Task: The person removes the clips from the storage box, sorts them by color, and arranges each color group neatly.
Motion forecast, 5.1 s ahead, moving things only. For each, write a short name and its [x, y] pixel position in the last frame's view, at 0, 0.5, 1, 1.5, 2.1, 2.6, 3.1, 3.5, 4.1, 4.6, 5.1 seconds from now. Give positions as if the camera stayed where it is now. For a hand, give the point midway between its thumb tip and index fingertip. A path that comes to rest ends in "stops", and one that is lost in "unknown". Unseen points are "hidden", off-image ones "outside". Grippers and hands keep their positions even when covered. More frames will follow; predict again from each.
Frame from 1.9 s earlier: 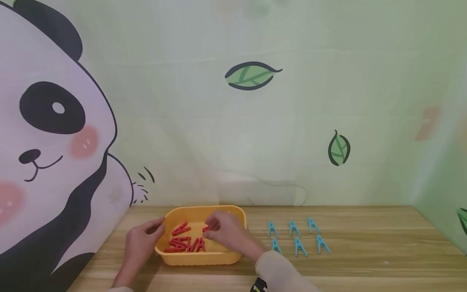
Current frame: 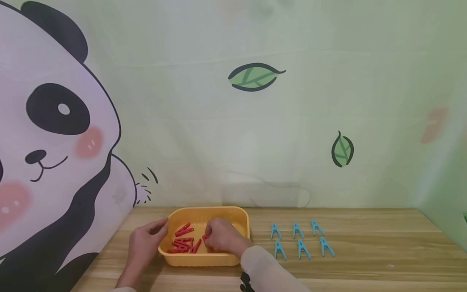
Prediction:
red clothespin: [206, 239] [210, 222] [232, 217] [259, 227] [283, 243] [286, 264] [285, 272] stops
right hand: [206, 233] [209, 218] [228, 211] [252, 219] [275, 234] [277, 252] [277, 260] [280, 261] [277, 261] stops

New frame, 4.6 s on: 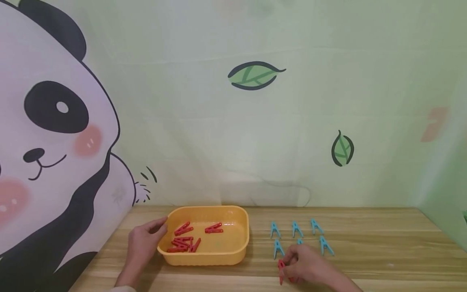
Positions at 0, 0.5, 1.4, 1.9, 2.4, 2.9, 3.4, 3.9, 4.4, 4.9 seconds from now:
red clothespin: [214, 228] [214, 228] [214, 228] [214, 228] [214, 228] [214, 228] [211, 233] [212, 233] [209, 222] [230, 213]
right hand: [276, 260] [275, 259] [238, 224] [218, 215] [210, 218] [209, 217] [212, 224] [211, 227] [209, 219] [229, 210]

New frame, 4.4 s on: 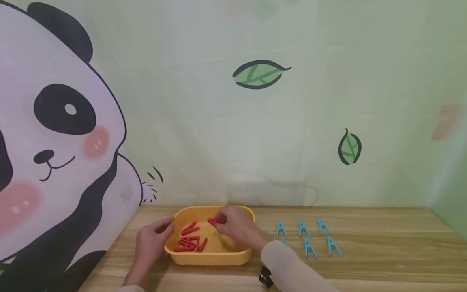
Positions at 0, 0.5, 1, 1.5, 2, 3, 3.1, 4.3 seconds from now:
red clothespin: [215, 221] [236, 212] [266, 214] [280, 224] [294, 225] [315, 259] [315, 260] [317, 267]
right hand: [215, 219] [235, 210] [262, 212] [274, 220] [288, 221] [309, 251] [309, 252] [309, 257]

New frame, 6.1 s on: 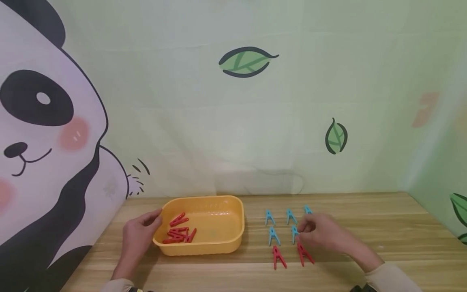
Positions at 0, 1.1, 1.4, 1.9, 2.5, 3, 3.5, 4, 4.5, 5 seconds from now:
red clothespin: [192, 235] [192, 235] [192, 235] [192, 235] [192, 235] [191, 237] [189, 234] [188, 222] [207, 218] [237, 215]
right hand: [290, 230] [217, 213] [202, 216] [195, 220] [195, 226] [192, 229] [194, 226] [194, 216] [211, 213] [239, 212]

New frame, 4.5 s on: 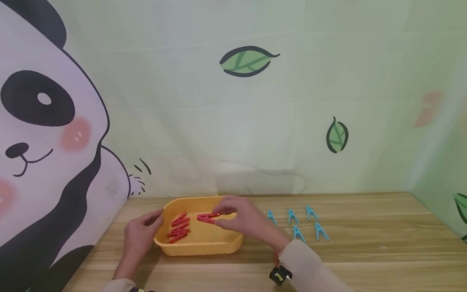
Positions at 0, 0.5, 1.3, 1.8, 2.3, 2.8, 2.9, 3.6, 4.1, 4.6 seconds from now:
red clothespin: [208, 218] [238, 215] [289, 228] [308, 234] [323, 245] [327, 249] [327, 249] [329, 250] stops
right hand: [213, 213] [240, 212] [286, 224] [304, 231] [318, 241] [322, 245] [322, 246] [320, 246] [319, 246] [320, 236]

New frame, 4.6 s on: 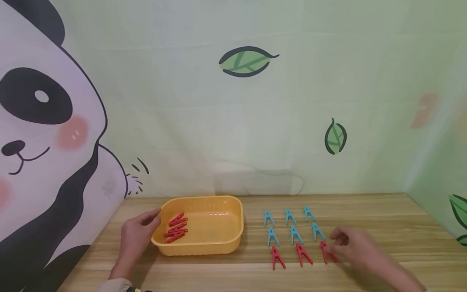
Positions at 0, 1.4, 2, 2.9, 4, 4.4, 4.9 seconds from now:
right hand: [317, 237] [226, 217] [200, 218] [186, 221] [178, 225] [181, 226] [183, 227]

